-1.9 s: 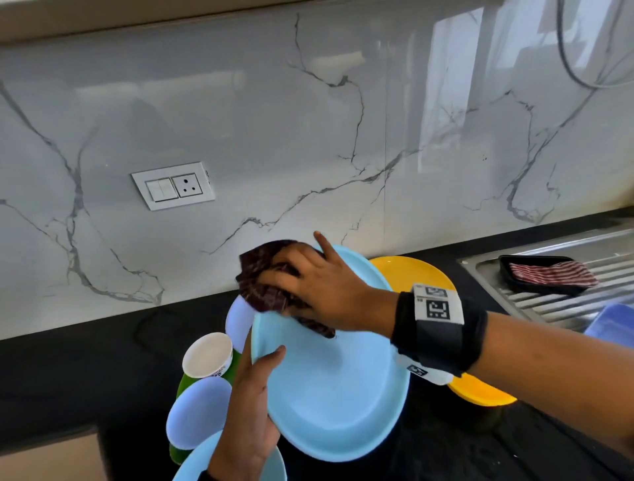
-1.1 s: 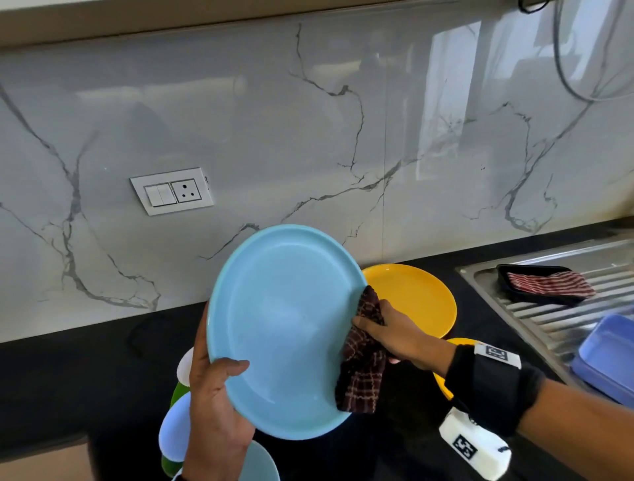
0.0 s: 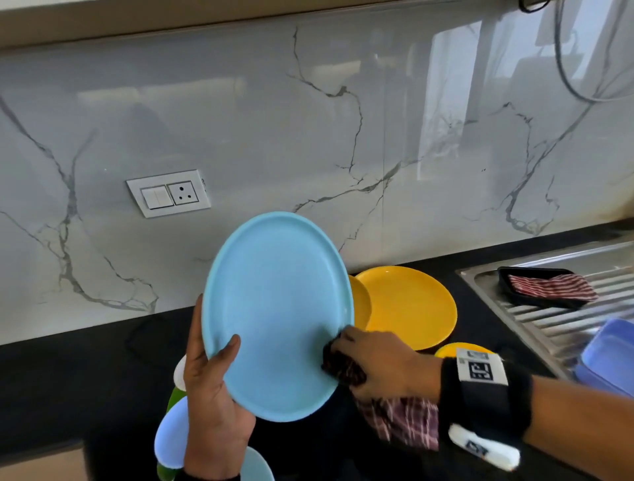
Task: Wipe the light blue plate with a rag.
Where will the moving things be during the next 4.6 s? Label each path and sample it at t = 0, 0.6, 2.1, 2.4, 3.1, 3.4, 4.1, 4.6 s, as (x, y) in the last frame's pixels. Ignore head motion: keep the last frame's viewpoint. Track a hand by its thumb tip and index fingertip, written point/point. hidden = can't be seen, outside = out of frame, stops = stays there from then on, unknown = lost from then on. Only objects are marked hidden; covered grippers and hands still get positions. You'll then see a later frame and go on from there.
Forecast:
light blue plate: (278, 315) (316, 329) (312, 347) (318, 335) (300, 319) (306, 312) (347, 329) (356, 338)
dark maroon checked rag: (381, 399) (299, 313) (281, 331) (294, 378) (353, 399) (356, 356) (376, 287) (376, 291)
left hand: (247, 341)/(224, 290) (249, 330)/(260, 313) (260, 345)/(264, 317) (260, 336)/(271, 315) (270, 344)/(254, 283) (252, 301)/(244, 294) (320, 321)/(329, 312) (323, 351)/(337, 335)
right hand: (349, 392)/(327, 352) (282, 293)/(285, 247) (303, 385)/(267, 343) (317, 382)/(285, 394) (358, 442)/(337, 372) (363, 365)/(347, 341) (370, 297)/(370, 253) (372, 273)/(360, 231)

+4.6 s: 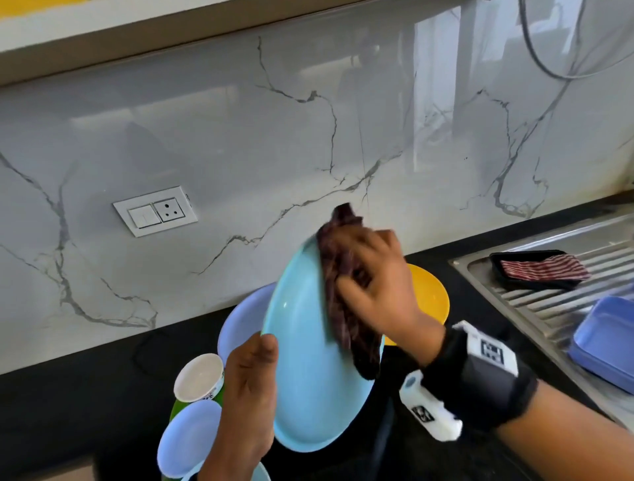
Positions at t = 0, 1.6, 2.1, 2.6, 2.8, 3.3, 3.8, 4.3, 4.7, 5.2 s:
light blue plate: (319, 342) (333, 272) (322, 298) (310, 327) (296, 331) (294, 331) (321, 337) (320, 320) (359, 313) (391, 291)
dark maroon checked rag: (347, 293) hidden hidden (406, 339) (417, 357) (406, 327) (296, 287) (361, 313) (313, 300) (498, 331)
left hand: (279, 359)/(306, 339) (324, 300)/(329, 314) unknown

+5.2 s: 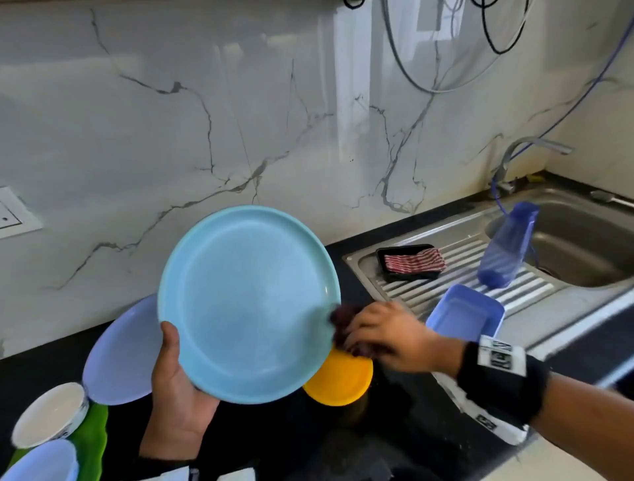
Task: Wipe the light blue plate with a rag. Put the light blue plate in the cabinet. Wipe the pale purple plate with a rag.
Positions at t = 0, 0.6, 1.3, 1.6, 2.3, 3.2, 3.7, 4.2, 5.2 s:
light blue plate: (249, 303) (179, 252) outside outside outside outside stops
dark maroon checked rag: (352, 330) hidden hidden hidden hidden hidden hidden (446, 345) (461, 319)
pale purple plate: (125, 354) (125, 354) (125, 354) (125, 354) (125, 354) (125, 354) (125, 354) (125, 354) (165, 334)
left hand: (166, 327)/(207, 300) (15, 297)/(99, 250) outside outside outside outside outside (200, 357)/(193, 343) (180, 351)/(173, 354)
right hand: (370, 351)/(346, 339) (370, 268)/(366, 258) unknown

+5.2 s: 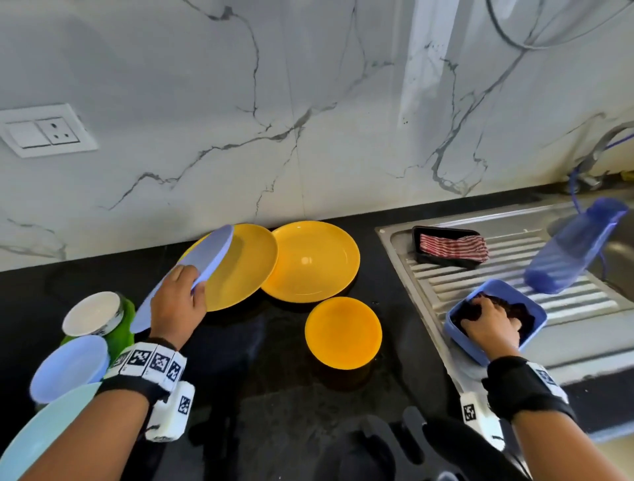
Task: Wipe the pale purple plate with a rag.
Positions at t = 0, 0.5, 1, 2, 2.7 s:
dark maroon checked rag: (490, 314) (483, 313) (419, 246) (254, 222) (292, 211)
pale purple plate: (192, 268) (215, 250) (248, 273) (246, 300) (267, 272)
left hand: (198, 284)/(192, 286) (169, 246)/(174, 279) (191, 259)/(218, 261) (193, 261)/(219, 294) (219, 260)/(209, 316)
right hand: (461, 316)/(476, 306) (457, 323)/(474, 311) (404, 249)/(417, 216) (237, 255)/(240, 203) (294, 172)/(285, 161)

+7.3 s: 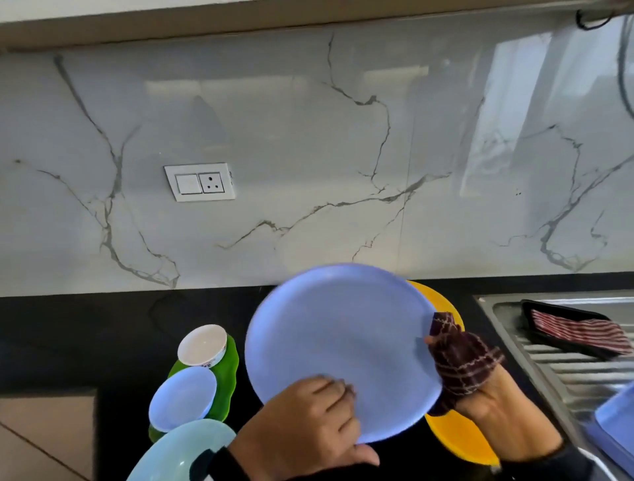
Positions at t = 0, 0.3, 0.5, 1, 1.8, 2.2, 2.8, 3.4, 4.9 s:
dark maroon checked rag: (459, 362) (431, 403) (411, 406) (350, 304) (284, 388) (359, 366) (298, 433) (273, 361) (366, 323)
pale purple plate: (344, 349) (336, 338) (319, 350) (312, 351) (284, 338) (275, 343) (310, 346) (302, 344) (302, 357)
left hand: (379, 453)/(339, 430) (231, 340)/(225, 316) (246, 353)/(275, 339) (271, 375)/(296, 343) (222, 358)/(271, 346) (212, 369)/(250, 338) (243, 379)/(288, 351) (227, 340)/(273, 324) (264, 418)/(275, 342)
right hand: (438, 328)/(440, 331) (405, 362)/(406, 360) (401, 366)/(409, 360) (326, 317)/(360, 280) (305, 418)/(268, 414) (372, 387)/(342, 373) (316, 405)/(306, 374) (259, 377)/(249, 348) (357, 309)/(373, 290)

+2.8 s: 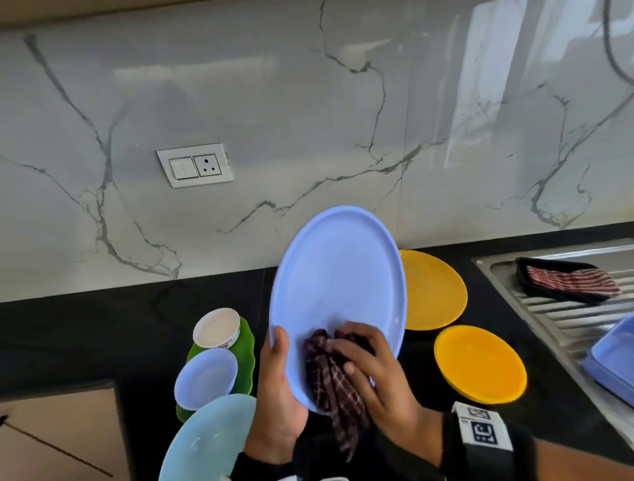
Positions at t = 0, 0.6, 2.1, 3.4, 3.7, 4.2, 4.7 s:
dark maroon checked rag: (334, 387) (304, 324) (378, 288) (363, 256) (312, 369) (372, 244) (369, 377)
pale purple plate: (339, 305) (331, 305) (335, 315) (337, 303) (334, 309) (336, 302) (325, 294)
left hand: (285, 336)/(313, 315) (263, 304)/(297, 292) (307, 372)/(305, 304) (304, 325)/(304, 292) (283, 316)/(303, 302) (297, 319)/(291, 285) (286, 311)/(279, 277)
right hand: (348, 360)/(334, 334) (292, 340)/(280, 314) (369, 275)/(382, 256) (356, 270)/(372, 232) (324, 396)/(304, 367) (375, 265)/(373, 233) (361, 393)/(346, 345)

